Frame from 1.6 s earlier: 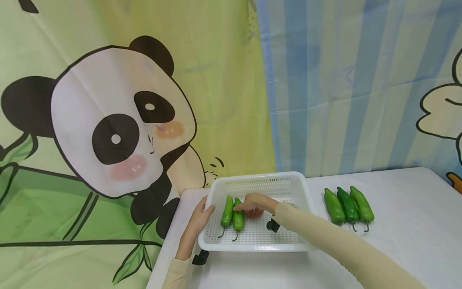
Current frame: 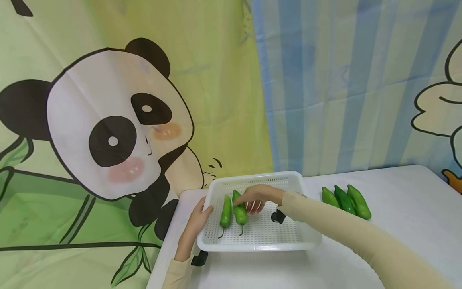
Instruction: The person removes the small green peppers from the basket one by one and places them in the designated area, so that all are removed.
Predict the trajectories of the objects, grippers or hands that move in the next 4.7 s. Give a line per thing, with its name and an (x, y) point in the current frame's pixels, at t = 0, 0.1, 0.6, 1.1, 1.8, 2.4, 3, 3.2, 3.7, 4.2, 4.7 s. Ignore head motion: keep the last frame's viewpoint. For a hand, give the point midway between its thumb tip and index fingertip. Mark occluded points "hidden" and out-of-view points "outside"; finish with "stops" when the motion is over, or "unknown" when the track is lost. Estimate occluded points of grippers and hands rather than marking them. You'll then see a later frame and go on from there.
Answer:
green pepper: (240, 209) (241, 208) (254, 209) (277, 203) (308, 200) (334, 196) (366, 195) (373, 197) (377, 204) (373, 203) (373, 203)
right hand: (237, 209) (238, 208) (251, 207) (275, 201) (307, 199) (335, 192) (366, 193) (373, 195) (376, 200) stops

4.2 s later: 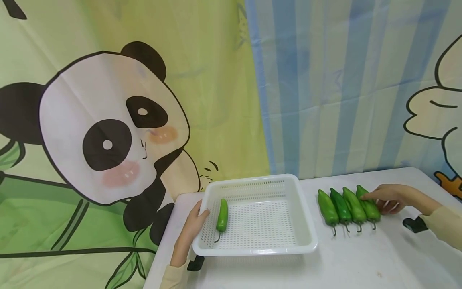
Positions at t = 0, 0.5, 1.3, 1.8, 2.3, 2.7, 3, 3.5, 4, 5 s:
right hand: (367, 202) (370, 201) (371, 190) (355, 186) (336, 182) (322, 180) (307, 180) (284, 190) (261, 204) (229, 219)

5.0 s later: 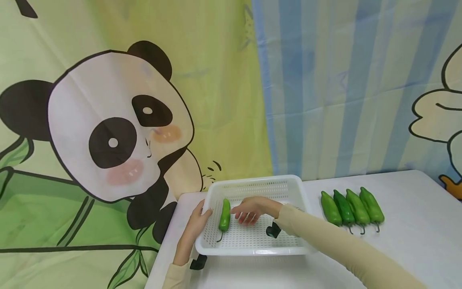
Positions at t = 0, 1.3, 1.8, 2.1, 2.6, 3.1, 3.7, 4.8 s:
green pepper: (225, 216) (224, 217) (226, 215) (229, 211) (232, 207) (248, 211) (265, 209) (326, 203)
right hand: (232, 218) (221, 218) (222, 215) (225, 212) (227, 207) (243, 210) (260, 209) (320, 201)

